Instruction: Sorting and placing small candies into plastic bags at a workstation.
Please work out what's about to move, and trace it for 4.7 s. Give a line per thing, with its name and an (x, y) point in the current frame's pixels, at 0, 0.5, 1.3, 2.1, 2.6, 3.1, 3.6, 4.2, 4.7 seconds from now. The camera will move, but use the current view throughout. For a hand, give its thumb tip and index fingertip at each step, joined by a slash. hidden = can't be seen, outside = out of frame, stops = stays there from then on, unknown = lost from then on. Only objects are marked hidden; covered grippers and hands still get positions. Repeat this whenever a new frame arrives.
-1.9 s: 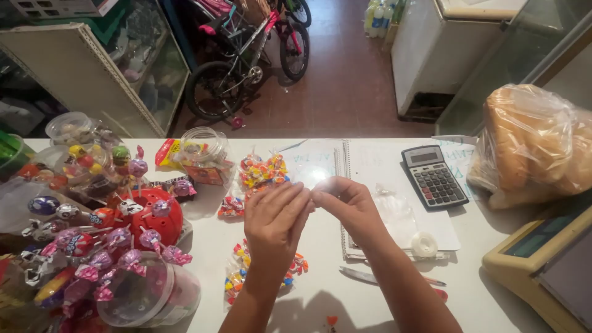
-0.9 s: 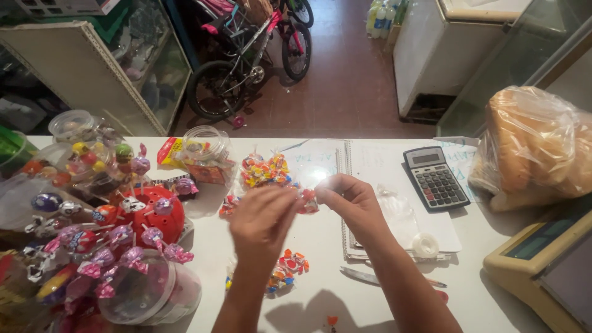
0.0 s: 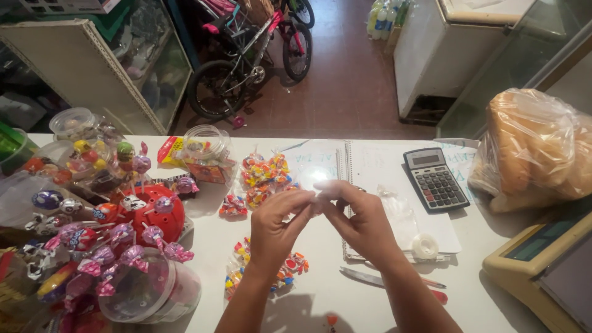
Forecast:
small clear bag of red, orange and yellow candies: (310, 209) (312, 212) (312, 217) (316, 207) (304, 201) (313, 206) (298, 215) (298, 224) (314, 230)
left hand: (316, 206)/(318, 197) (300, 202)/(301, 197) (296, 204)/(298, 203) (308, 201)/(308, 199) (300, 194)/(302, 196) (313, 213)/(308, 194) (311, 215)/(313, 209) (302, 202)/(303, 205) (308, 218)/(309, 205)
right hand: (322, 205)/(313, 197) (335, 189)/(333, 165) (319, 197)/(303, 176) (321, 193)/(336, 151) (304, 207)/(337, 169) (315, 197)/(353, 174) (313, 209)/(351, 173) (310, 213)/(344, 174) (310, 214)/(329, 166)

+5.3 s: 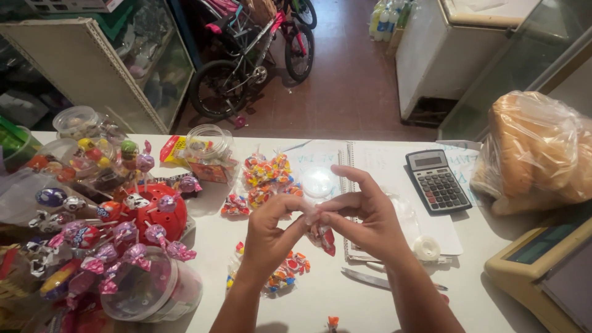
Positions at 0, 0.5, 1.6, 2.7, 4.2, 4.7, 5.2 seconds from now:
small clear bag of red, orange and yellow candies: (321, 234) (309, 229) (325, 219) (306, 192) (253, 221) stops
small clear bag of yellow and orange candies: (247, 253) (247, 253) (247, 253) (247, 253) (247, 253) (247, 253) (261, 258)
left hand: (312, 214)/(312, 214) (306, 210)/(304, 208) (319, 220)/(304, 200) (307, 201)/(301, 186) (248, 210)/(245, 209) (253, 246)/(242, 235) (256, 242)/(259, 231)
right hand: (322, 224)/(332, 171) (335, 206)/(326, 166) (325, 199)/(340, 169) (307, 208)/(317, 166) (307, 211)/(307, 192) (309, 255)/(303, 249) (299, 253)/(294, 239)

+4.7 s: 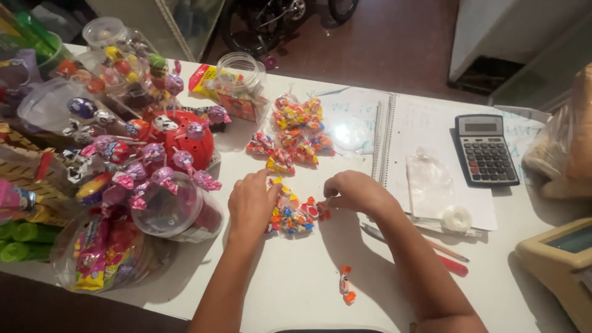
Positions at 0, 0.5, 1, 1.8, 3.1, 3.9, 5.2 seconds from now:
small clear bag of yellow and orange candies: (283, 195) (286, 195) (308, 170) (335, 164) (342, 168) (336, 168) (329, 173)
left hand: (278, 187)/(268, 174) (282, 183)/(286, 173) (313, 169)/(322, 159) (339, 159)/(336, 142) (344, 152)/(334, 151) (339, 154)/(339, 145) (344, 166)/(342, 158)
right hand: (333, 204)/(327, 197) (324, 200)/(321, 186) (314, 175)/(320, 143) (339, 170)/(337, 158) (345, 148)/(341, 139) (343, 154)/(337, 146) (343, 162)/(342, 153)

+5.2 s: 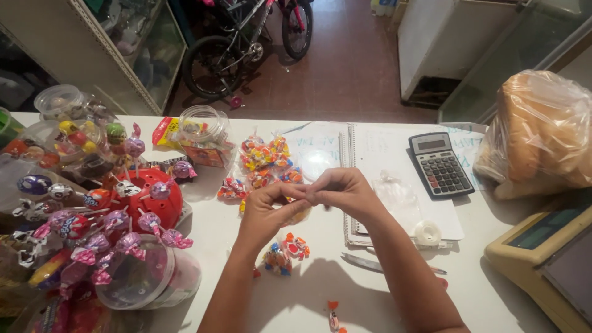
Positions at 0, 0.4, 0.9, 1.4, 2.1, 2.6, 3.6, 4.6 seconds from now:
small clear bag of yellow and orange candies: (298, 213) (291, 199) (286, 198) (283, 200) (282, 199) (288, 195) (290, 196) hidden
left hand: (311, 204)/(308, 196) (300, 194)/(298, 189) (292, 186)/(286, 176) (290, 187)/(283, 176) (289, 189)/(286, 177) (286, 185)/(282, 178) (292, 183)/(286, 179) (296, 189)/(293, 182)
right hand: (310, 199)/(308, 191) (319, 180)/(310, 171) (326, 180)/(320, 171) (321, 180)/(319, 178) (321, 167)/(318, 168) (319, 160)/(319, 158) (291, 188)/(287, 178) (302, 183)/(295, 177)

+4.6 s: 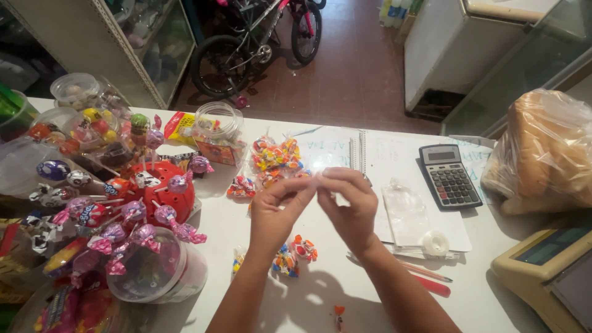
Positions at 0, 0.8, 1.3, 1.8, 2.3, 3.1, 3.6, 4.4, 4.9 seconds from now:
small clear bag of yellow and orange candies: hidden (327, 208) (326, 210) (326, 218) (319, 216) (322, 196) (325, 182) (316, 182) (291, 199)
left hand: (315, 189)/(312, 183) (316, 193)/(317, 191) (315, 202)/(319, 189) (319, 205)/(315, 182) (312, 194)/(311, 177) (312, 198)/(308, 198) (297, 187)/(301, 184) (316, 202)/(313, 187) (304, 206)/(301, 184)
right hand: (321, 184)/(316, 177) (321, 190)/(323, 192) (316, 196)/(316, 192) (317, 204)/(316, 182) (320, 202)/(319, 185) (316, 199)/(316, 200) (312, 205)/(305, 189) (323, 189)/(317, 188) (313, 192)/(307, 190)

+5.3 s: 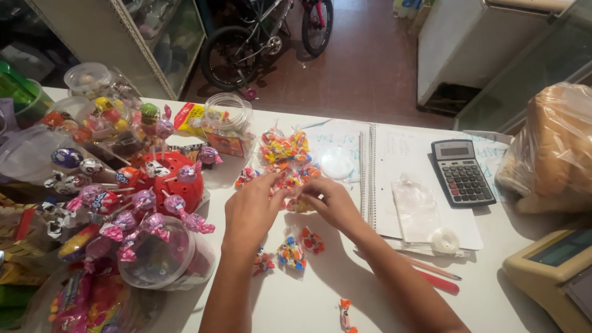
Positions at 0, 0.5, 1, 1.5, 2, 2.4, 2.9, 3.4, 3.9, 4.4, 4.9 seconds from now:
small clear bag of blue and orange candies: (291, 254) (291, 254) (291, 254) (290, 257) (337, 217) (349, 220) (329, 205) hidden hidden hidden hidden
left hand: (285, 192)/(280, 179) (277, 187)/(276, 176) (279, 190)/(277, 178) (285, 193)/(281, 182) (336, 211)/(343, 204) (340, 207)/(343, 201) (327, 197)/(326, 200) (344, 191)/(338, 190) (338, 191)/(336, 190) stops
right hand: (301, 197)/(299, 192) (320, 217)/(313, 206) (305, 246)/(297, 223) (295, 238)/(293, 228) (336, 201)/(331, 194) (338, 196)/(334, 188) (357, 169)/(357, 162) (353, 165)/(351, 163) (349, 173)/(350, 169) (349, 171)/(347, 169) (352, 157)/(351, 157)

